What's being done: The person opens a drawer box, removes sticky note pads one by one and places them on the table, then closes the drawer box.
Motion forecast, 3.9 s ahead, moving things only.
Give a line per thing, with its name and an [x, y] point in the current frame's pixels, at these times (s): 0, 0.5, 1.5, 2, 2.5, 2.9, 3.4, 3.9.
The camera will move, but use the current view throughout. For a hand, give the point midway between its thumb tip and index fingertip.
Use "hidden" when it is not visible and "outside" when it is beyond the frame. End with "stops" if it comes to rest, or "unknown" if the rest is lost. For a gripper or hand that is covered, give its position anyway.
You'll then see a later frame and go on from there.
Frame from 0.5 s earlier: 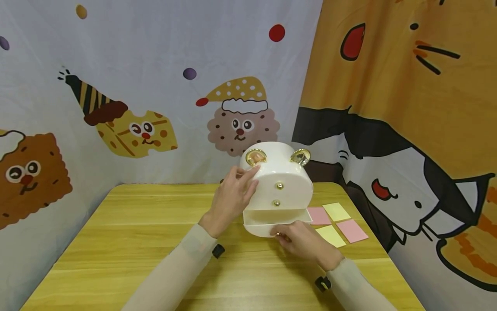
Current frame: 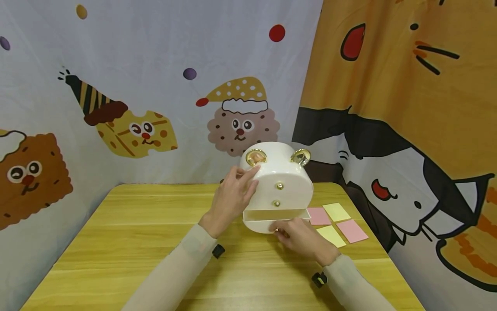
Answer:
right hand: [276, 235] [276, 232] [275, 228] [274, 227] [274, 226] stops

